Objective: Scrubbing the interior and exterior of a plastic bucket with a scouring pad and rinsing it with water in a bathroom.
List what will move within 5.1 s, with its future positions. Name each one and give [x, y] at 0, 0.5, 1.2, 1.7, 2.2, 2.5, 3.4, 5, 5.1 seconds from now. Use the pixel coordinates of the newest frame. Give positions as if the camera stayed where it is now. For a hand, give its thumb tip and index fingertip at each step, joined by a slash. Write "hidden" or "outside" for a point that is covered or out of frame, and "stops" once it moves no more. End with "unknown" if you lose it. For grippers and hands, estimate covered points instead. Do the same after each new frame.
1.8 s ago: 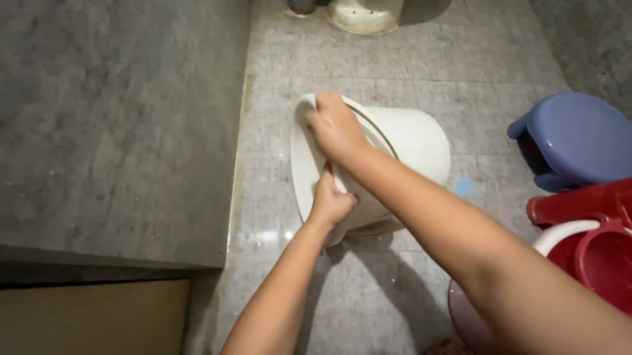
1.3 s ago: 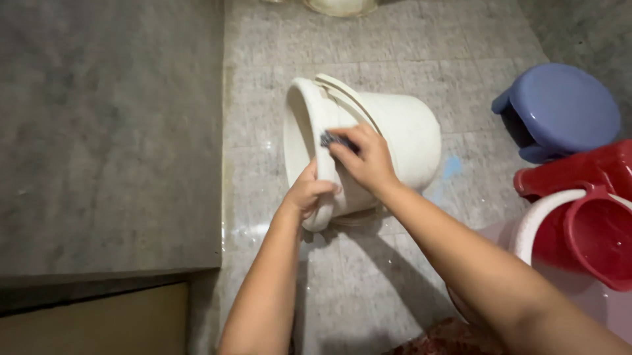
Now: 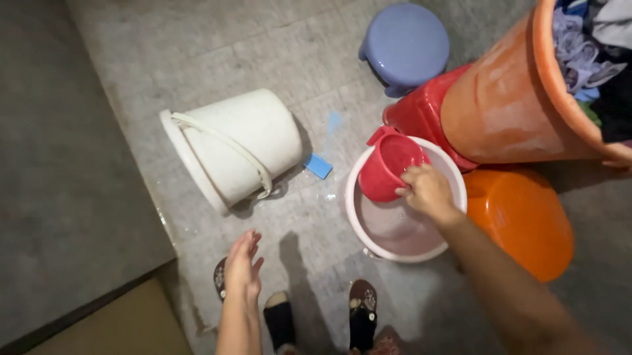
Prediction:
red plastic mug: [391, 168] [343, 335] outside hidden hidden hidden hidden [629, 277] [625, 269]
dark scouring pad: hidden hidden hidden hidden hidden [620, 91] hidden outside outside
left hand: [248, 237]/[248, 232] [256, 168]/[258, 160] [229, 185]/[235, 191] [124, 172]/[115, 185] unknown
right hand: [398, 191]/[404, 184] [365, 285]/[354, 259] outside outside unknown

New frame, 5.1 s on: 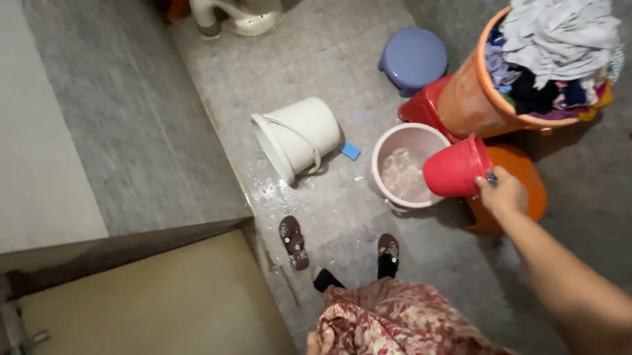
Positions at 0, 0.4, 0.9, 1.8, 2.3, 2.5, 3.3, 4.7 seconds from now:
white plastic bucket: [297, 137] [297, 137] [297, 137] [306, 154] [306, 159] [305, 158] [311, 152] [308, 150]
red plastic mug: [457, 169] [424, 168] [396, 166] [378, 162] [366, 159] [426, 161] [369, 164] [369, 164]
dark scouring pad: [491, 178] [443, 174] hidden hidden hidden hidden [366, 155] [299, 151]
right hand: [476, 179]/[486, 176] [432, 181]/[443, 172] [389, 181]/[392, 176] unknown

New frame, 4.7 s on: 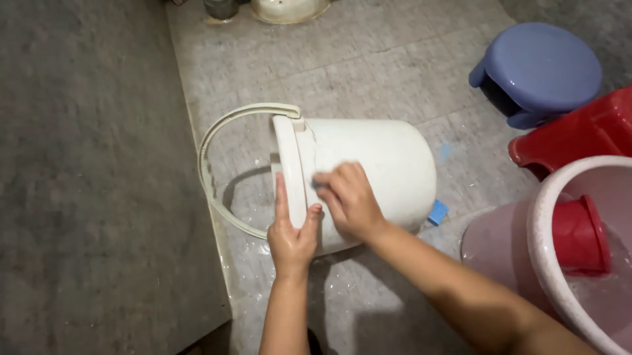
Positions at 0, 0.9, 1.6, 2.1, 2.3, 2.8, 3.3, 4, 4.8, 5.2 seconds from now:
white plastic bucket: [351, 182] [352, 183] [359, 176] [356, 176] [357, 170] [358, 172] [347, 143] [356, 183] [355, 173] [349, 185]
dark scouring pad: [318, 183] [313, 118] [304, 155] [296, 188] [293, 204] [291, 201] [289, 99] [281, 104] [281, 186] [274, 107]
left hand: [319, 205]/[280, 178] [315, 206]/[280, 170] [323, 200]/[302, 182] [326, 207]/[307, 193] [318, 201]/[305, 193] [318, 204]/[308, 194] [303, 219]/[292, 199] [317, 214]/[309, 202] stops
right hand: [319, 183]/[317, 174] [314, 122]/[318, 122] [283, 155]/[289, 153] [279, 132]/[285, 133] [293, 203]/[301, 202] [291, 201]/[296, 200] [280, 103]/[283, 99] [279, 99]/[285, 102] [280, 184]/[286, 181] [271, 99]/[276, 105]

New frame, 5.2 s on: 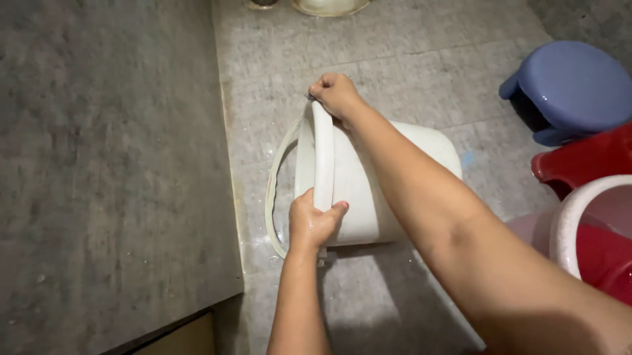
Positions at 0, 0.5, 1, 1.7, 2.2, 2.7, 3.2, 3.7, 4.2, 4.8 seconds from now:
white plastic bucket: [370, 182] [377, 180] [380, 168] [378, 161] [380, 159] [388, 177] [373, 172] [372, 178] [368, 181] [369, 183]
dark scouring pad: [312, 97] [320, 125] [330, 162] [321, 183] [315, 199] [317, 222] [430, 129] [428, 127] [414, 144] [417, 159]
left hand: [345, 204]/[335, 194] [343, 202]/[333, 190] [340, 211]/[334, 193] [333, 223]/[327, 195] [328, 222]/[327, 198] [290, 174]/[325, 173] [333, 145]/[310, 124] [322, 160]/[305, 135] [322, 173]/[303, 147] [323, 175]/[301, 146]
right hand: [311, 89]/[314, 95] [313, 135]/[322, 137] [318, 162]/[322, 158] [318, 133]/[323, 130] [317, 208]/[318, 198] [321, 239]/[315, 229] [421, 131]/[422, 129] [424, 129]/[421, 132] [413, 150]/[412, 149] [416, 166]/[412, 164]

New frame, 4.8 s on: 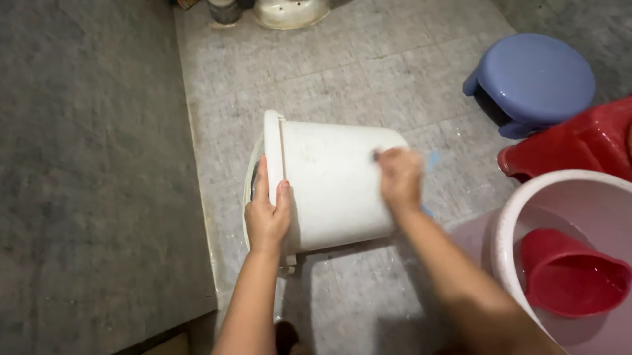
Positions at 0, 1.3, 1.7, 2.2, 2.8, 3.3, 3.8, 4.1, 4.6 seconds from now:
dark scouring pad: [377, 156] [302, 120] [290, 191] [284, 233] [283, 193] [339, 146] [315, 187] [295, 220] hidden
left hand: [283, 182]/[261, 156] [276, 137]/[266, 118] [275, 135]/[264, 117] [271, 132]/[266, 117] [268, 138]/[262, 126] [269, 142]/[263, 129] [272, 149]/[266, 133] [274, 154]/[268, 140] [270, 160]/[263, 146]
right hand: [378, 163]/[373, 162] [302, 122]/[304, 124] [292, 188]/[296, 189] [287, 230]/[286, 227] [288, 192]/[288, 190] [344, 150]/[345, 153] [391, 144]/[394, 145] [305, 217]/[304, 212] [307, 151]/[305, 145]

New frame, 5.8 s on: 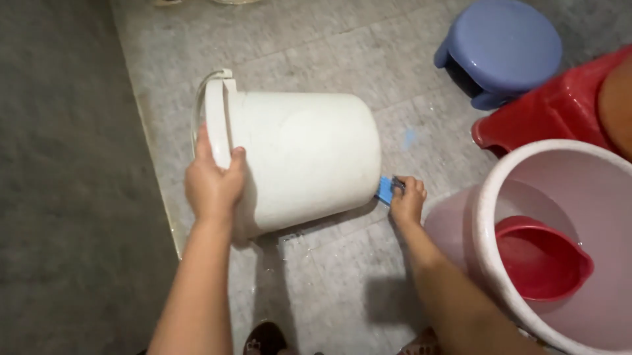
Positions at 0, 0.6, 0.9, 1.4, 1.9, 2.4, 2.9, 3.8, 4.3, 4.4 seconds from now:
white plastic bucket: [291, 160] [301, 176] [291, 180] [294, 185] [289, 182] [287, 187] [289, 188] [291, 181] [292, 177] [291, 175]
dark scouring pad: [397, 184] [408, 132] [324, 119] [273, 116] [247, 107] [249, 110] [249, 115] [262, 210] [266, 140] [267, 169]
left hand: [240, 153]/[202, 127] [246, 212]/[222, 192] [239, 175]/[202, 156] [222, 131]/[210, 149] [222, 138]/[211, 157] [223, 142]/[211, 160] [218, 141]/[213, 160] [223, 141]/[215, 157] [234, 153]/[205, 165] [233, 150]/[203, 160]
right hand: [394, 185]/[398, 176] [391, 131]/[407, 126] [322, 124]/[324, 117] [277, 121]/[279, 121] [240, 117]/[245, 118] [244, 118]/[249, 119] [244, 124]/[251, 126] [282, 209]/[272, 207] [289, 161]/[278, 138] [287, 197]/[267, 171]

